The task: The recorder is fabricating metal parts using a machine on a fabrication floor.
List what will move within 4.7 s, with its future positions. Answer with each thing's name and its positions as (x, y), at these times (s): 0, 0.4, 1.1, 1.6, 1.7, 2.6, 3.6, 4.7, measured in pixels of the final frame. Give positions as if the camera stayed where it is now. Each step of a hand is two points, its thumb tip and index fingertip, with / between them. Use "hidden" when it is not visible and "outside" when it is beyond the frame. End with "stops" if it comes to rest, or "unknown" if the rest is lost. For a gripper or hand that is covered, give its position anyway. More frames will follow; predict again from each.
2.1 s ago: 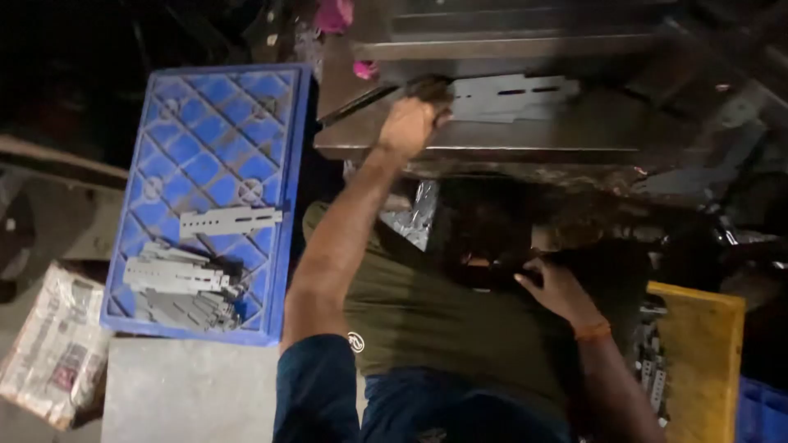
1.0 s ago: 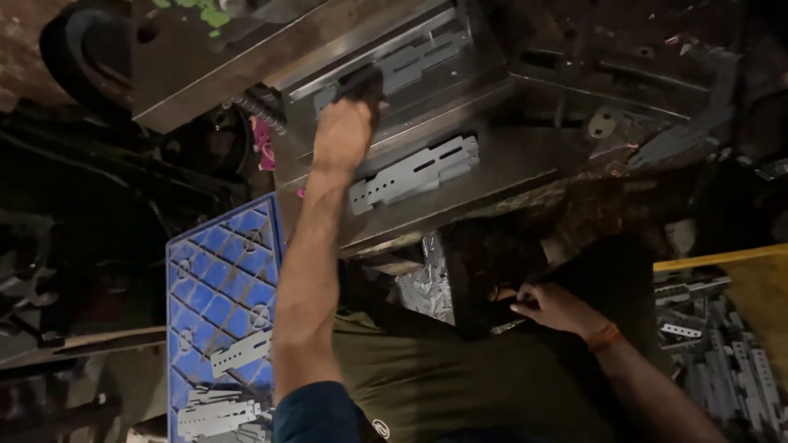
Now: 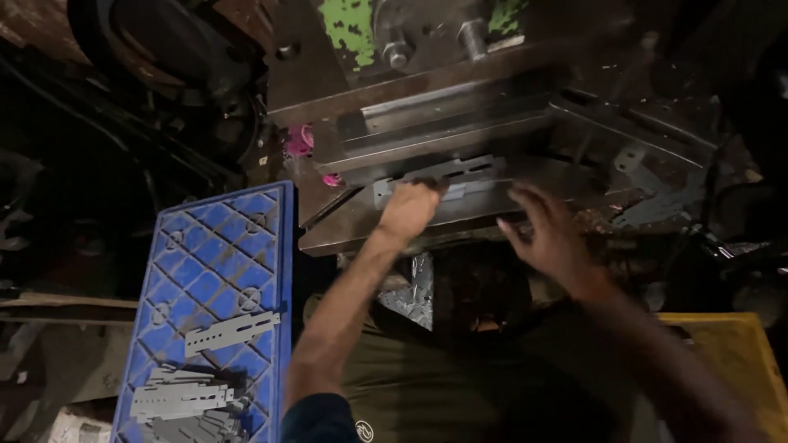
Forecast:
grey perforated metal plate: (427, 91) (418, 102) (600, 281) (588, 286) (591, 280) (416, 125) (562, 268) (423, 122)
grey perforated metal plate: (440, 176) (425, 183) (448, 71) (444, 75) (444, 75) (416, 104) (585, 277) (426, 124)
grey perforated metal plate: hidden hidden (459, 162) (459, 162) (459, 162) (421, 165) (442, 69) (422, 96)
grey perforated metal plate: hidden hidden hidden hidden hidden hidden (449, 161) (429, 163)
left hand: (429, 197)/(443, 179) (424, 203)/(435, 191) (438, 96)/(444, 72) (436, 185)/(430, 160) (430, 176)/(430, 170) (415, 196)/(420, 193) (444, 184)/(435, 156) (404, 197)/(413, 180)
right hand: (500, 227)/(513, 191) (417, 141)/(429, 99) (611, 276)/(597, 264) (585, 269)/(568, 275) (578, 265)/(569, 275) (434, 116)/(433, 107) (581, 268)/(571, 258) (445, 126)/(447, 116)

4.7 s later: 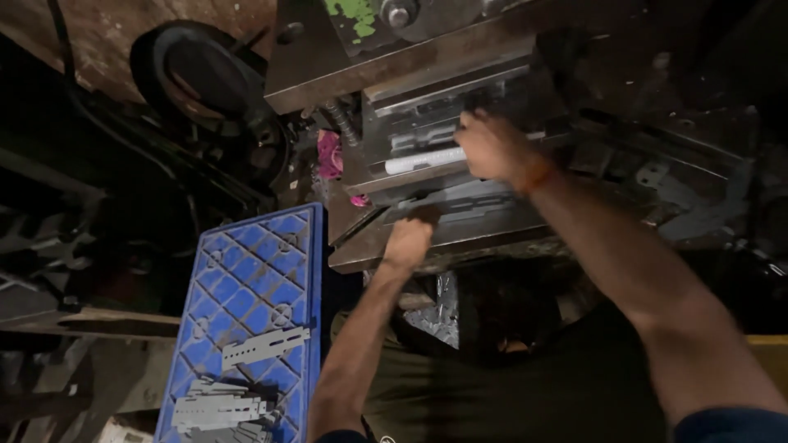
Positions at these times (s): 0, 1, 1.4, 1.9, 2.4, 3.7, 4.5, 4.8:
grey perforated metal plate: (449, 156) (600, 309) (618, 276) (483, 173) (621, 306) hidden hidden hidden
grey perforated metal plate: (453, 160) (606, 314) (626, 277) (487, 177) (621, 312) hidden hidden hidden
grey perforated metal plate: (449, 133) (617, 318) (638, 280) (489, 180) (623, 297) hidden hidden hidden
grey perforated metal plate: (456, 197) (475, 105) (474, 108) (473, 112) (618, 265) hidden hidden hidden
grey perforated metal plate: hidden (476, 203) (476, 203) (476, 203) (476, 203) (482, 96) (464, 96) (464, 96)
left hand: (430, 231)/(439, 214) (479, 214)/(475, 195) (467, 216)/(456, 201) (466, 220)/(456, 206) (468, 221)/(454, 205) (439, 134)/(451, 98) (445, 201)/(448, 175) (370, 186)/(371, 175)
right hand: (473, 164)/(474, 154) (600, 305)/(589, 295) (592, 289)/(614, 282) (500, 190)/(510, 166) (624, 308)/(637, 285) (577, 333)/(581, 315) (555, 326)/(561, 314) (543, 309)/(545, 293)

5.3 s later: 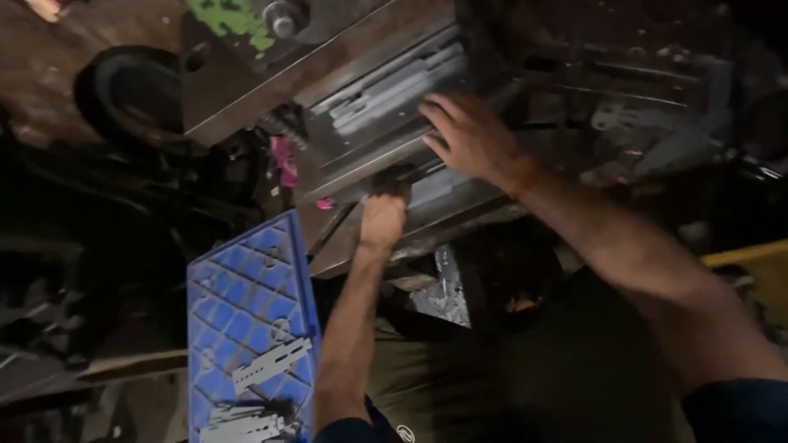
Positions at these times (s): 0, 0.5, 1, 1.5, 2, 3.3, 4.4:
grey perforated metal plate: (398, 90) (441, 161) (458, 161) (628, 252) (622, 261) (559, 188) (609, 227)
grey perforated metal plate: (419, 185) (397, 169) (403, 185) (402, 75) (394, 74) (601, 177) (640, 222)
grey perforated metal plate: hidden hidden hidden (427, 169) (427, 169) (380, 144) hidden
left hand: (399, 203)/(402, 188) (392, 189)/(398, 169) (396, 205)/(403, 188) (377, 106)/(383, 95) (420, 193)/(407, 168) (386, 169)/(389, 136) (387, 189)/(394, 179)
right hand: (423, 142)/(421, 106) (453, 166)/(459, 140) (480, 168)/(477, 156) (626, 247)/(622, 241) (610, 244)/(597, 250) (541, 200)/(538, 193) (603, 224)/(597, 221)

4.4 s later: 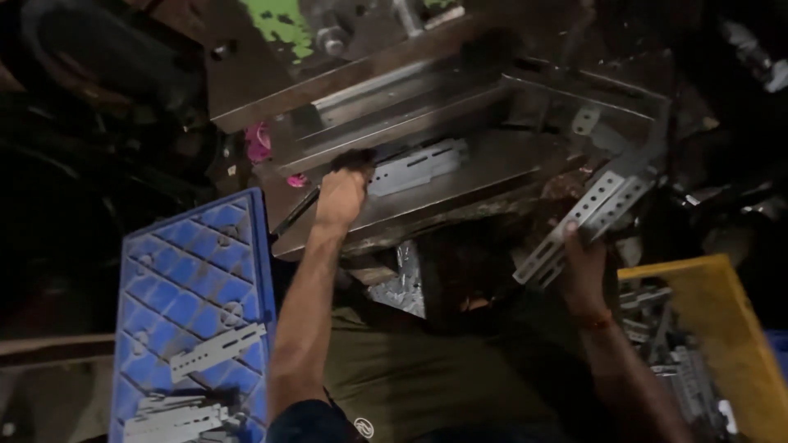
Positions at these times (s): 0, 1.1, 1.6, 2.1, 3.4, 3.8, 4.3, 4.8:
grey perforated metal plate: (569, 229) (540, 198) (519, 269) (540, 229) outside hidden hidden hidden
grey perforated metal plate: (597, 225) (570, 195) (528, 270) (559, 231) outside hidden hidden hidden
grey perforated metal plate: hidden (586, 199) (534, 274) (570, 232) outside hidden hidden hidden
grey perforated metal plate: (404, 166) (370, 82) (391, 73) hidden outside hidden hidden hidden
grey perforated metal plate: hidden (407, 165) (407, 165) (407, 165) (407, 165) (407, 165) (382, 170) (405, 64)
left hand: (364, 182)/(371, 173) (360, 118)/(359, 89) (410, 145)/(403, 131) (392, 186)/(386, 176) (381, 184)/(378, 174) (408, 191)/(397, 176) (343, 200)/(336, 192) (374, 98)/(383, 79)
right hand: (566, 226)/(560, 224) (536, 226)/(535, 201) (534, 267)/(507, 262) (521, 250)/(533, 249) (750, 295)/outside (673, 322)/(692, 327) (550, 252)/(574, 222) (543, 264)/(552, 245)

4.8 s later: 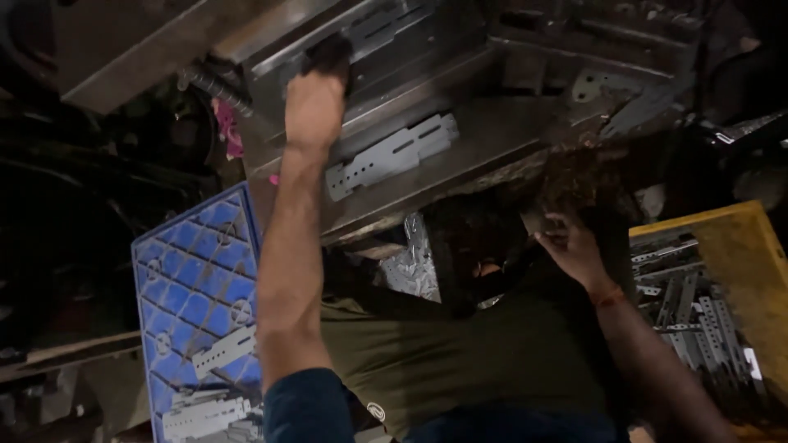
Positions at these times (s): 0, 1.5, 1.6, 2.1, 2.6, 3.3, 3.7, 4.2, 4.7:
grey perforated metal plate: (363, 39) (334, 58) (331, 56) (568, 154) (557, 197) (547, 168) (348, 116) (518, 171) (555, 209)
grey perforated metal plate: (392, 155) (365, 158) (367, 159) (336, 95) (349, 42) (340, 53) (334, 59) (560, 159) (577, 213)
grey perforated metal plate: hidden hidden hidden (398, 148) (398, 148) (390, 146) (369, 157) (331, 139) (347, 64)
left hand: (332, 83)/(340, 61) (367, 189)/(374, 173) (364, 186)/(372, 168) (335, 121)/(332, 88) (384, 137)/(376, 118) (347, 177)/(355, 152) (354, 183)/(368, 162) (335, 163)/(335, 133) (331, 100)/(335, 78)
right hand: (538, 236)/(548, 216) (389, 112)/(392, 80) (351, 104)/(351, 58) (558, 176)/(550, 169) (571, 196)/(553, 186) (524, 176)/(534, 176) (349, 87)/(338, 70) (520, 182)/(513, 169) (567, 205)/(552, 199)

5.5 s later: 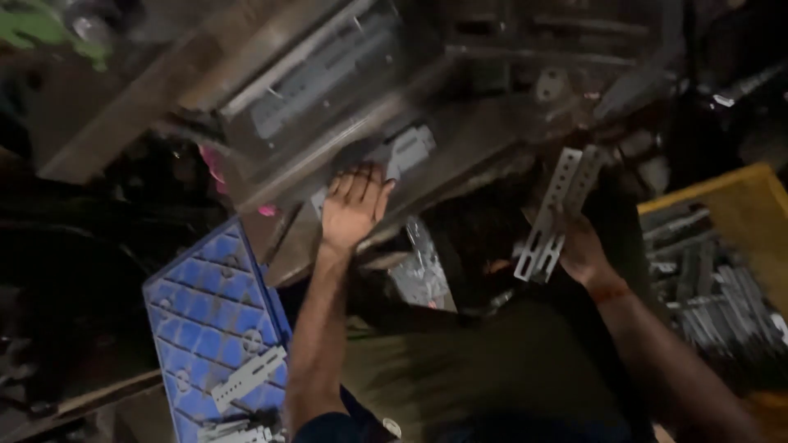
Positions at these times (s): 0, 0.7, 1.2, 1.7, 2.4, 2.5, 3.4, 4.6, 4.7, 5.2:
grey perforated metal plate: (548, 215) (530, 182) (332, 130) (532, 158) (552, 229) (556, 229) (351, 127) hidden hidden hidden
grey perforated metal plate: (569, 217) (544, 177) (340, 131) (568, 161) (560, 230) (562, 230) (359, 131) hidden hidden hidden
grey perforated metal plate: (323, 76) (317, 82) (313, 86) (580, 160) (548, 226) (549, 226) (343, 123) hidden hidden hidden
grey perforated metal plate: (379, 169) (382, 164) (366, 170) (319, 78) (339, 67) (339, 67) (334, 74) hidden hidden hidden
left hand: (388, 183)/(375, 163) (355, 193)/(358, 188) (354, 206)/(357, 190) (304, 107)/(299, 85) (383, 190)/(373, 180) (380, 189)/(369, 178) (373, 197)/(366, 187) (363, 217)/(356, 234) (378, 224)/(374, 236) (384, 236)/(380, 248)
right hand: (563, 208)/(550, 199) (508, 187)/(531, 183) (349, 125)/(335, 106) (538, 195)/(535, 167) (551, 229)/(537, 219) (553, 231)/(539, 219) (366, 128)/(347, 104) (635, 252)/(659, 235) (591, 246)/(607, 226) (560, 265)/(566, 242)

